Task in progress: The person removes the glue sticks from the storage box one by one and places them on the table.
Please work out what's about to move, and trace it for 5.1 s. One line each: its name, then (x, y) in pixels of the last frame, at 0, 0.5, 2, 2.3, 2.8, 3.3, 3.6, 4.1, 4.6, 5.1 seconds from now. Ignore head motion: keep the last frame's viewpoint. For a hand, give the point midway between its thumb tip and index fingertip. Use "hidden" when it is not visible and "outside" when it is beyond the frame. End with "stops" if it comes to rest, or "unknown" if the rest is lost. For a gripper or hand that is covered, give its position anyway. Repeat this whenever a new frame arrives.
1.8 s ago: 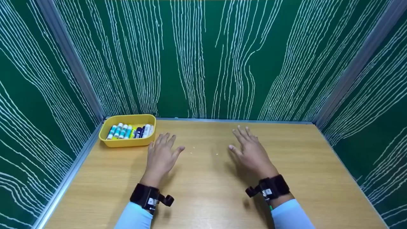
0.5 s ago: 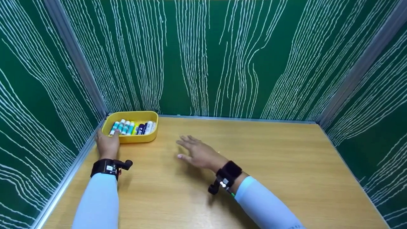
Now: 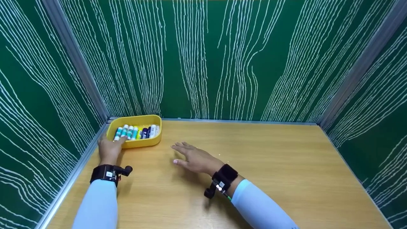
yellow plastic storage box: (135, 132) (157, 135) (211, 149) (211, 153) stops
teal and white glue stick: (135, 133) (155, 137) (209, 151) (209, 156) stops
teal and white glue stick: (130, 133) (150, 135) (204, 149) (203, 154) stops
teal and white glue stick: (124, 132) (145, 134) (197, 147) (197, 152) stops
teal and white glue stick: (118, 134) (140, 135) (191, 149) (191, 154) stops
left hand: (123, 133) (146, 135) (193, 143) (191, 140) (191, 141) stops
right hand: (180, 152) (197, 143) (247, 145) (246, 147) (246, 151) (230, 146) (215, 149) (213, 153) stops

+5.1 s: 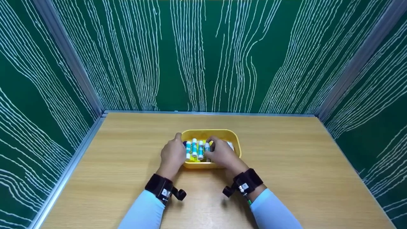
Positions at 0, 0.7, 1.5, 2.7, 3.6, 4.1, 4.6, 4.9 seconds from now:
teal and white glue stick: (207, 150) (214, 143) (242, 136) (240, 153) (241, 153) stops
right hand: (214, 147) (221, 137) (250, 130) (245, 147) (246, 145) (244, 131) (212, 139) (207, 141)

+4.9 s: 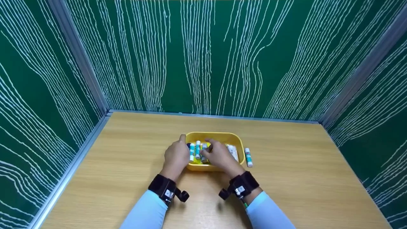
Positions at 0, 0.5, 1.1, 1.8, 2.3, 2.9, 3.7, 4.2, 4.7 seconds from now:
teal and white glue stick: (204, 152) (205, 152) (206, 153) (213, 148) (236, 138) (255, 146) (250, 159) (249, 159) (247, 157)
right hand: (211, 144) (211, 147) (211, 150) (220, 142) (243, 133) (261, 141) (253, 153) (250, 152) (254, 147)

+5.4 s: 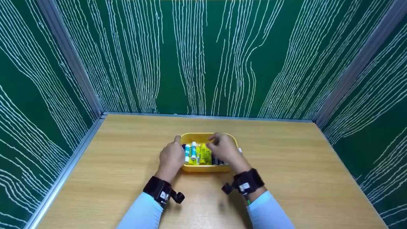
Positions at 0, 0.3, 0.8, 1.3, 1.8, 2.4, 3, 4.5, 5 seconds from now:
teal and white glue stick: (193, 151) (193, 151) (193, 151) (193, 151) (193, 151) (193, 153) (195, 154) (235, 139) (246, 144)
right hand: (216, 141) (207, 143) (203, 147) (202, 149) (200, 148) (201, 149) (200, 154) (241, 132) (253, 137)

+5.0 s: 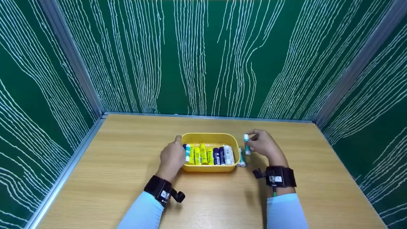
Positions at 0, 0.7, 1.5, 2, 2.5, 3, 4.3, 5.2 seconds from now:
teal and white glue stick: (247, 144) (246, 155) stops
right hand: (253, 137) (252, 149) (251, 149) (252, 146) (250, 135) (215, 138) (193, 150) (197, 148)

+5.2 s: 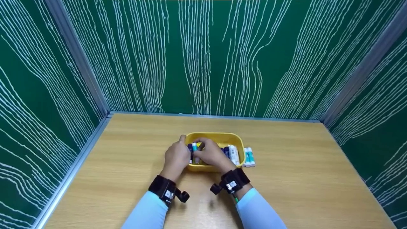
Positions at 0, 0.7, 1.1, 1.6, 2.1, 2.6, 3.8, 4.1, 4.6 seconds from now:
teal and white glue stick: (195, 151) (217, 141) (238, 138) (254, 143) (257, 153) (256, 156) stops
right hand: (202, 147) (223, 134) (245, 131) (261, 136) (263, 147) stops

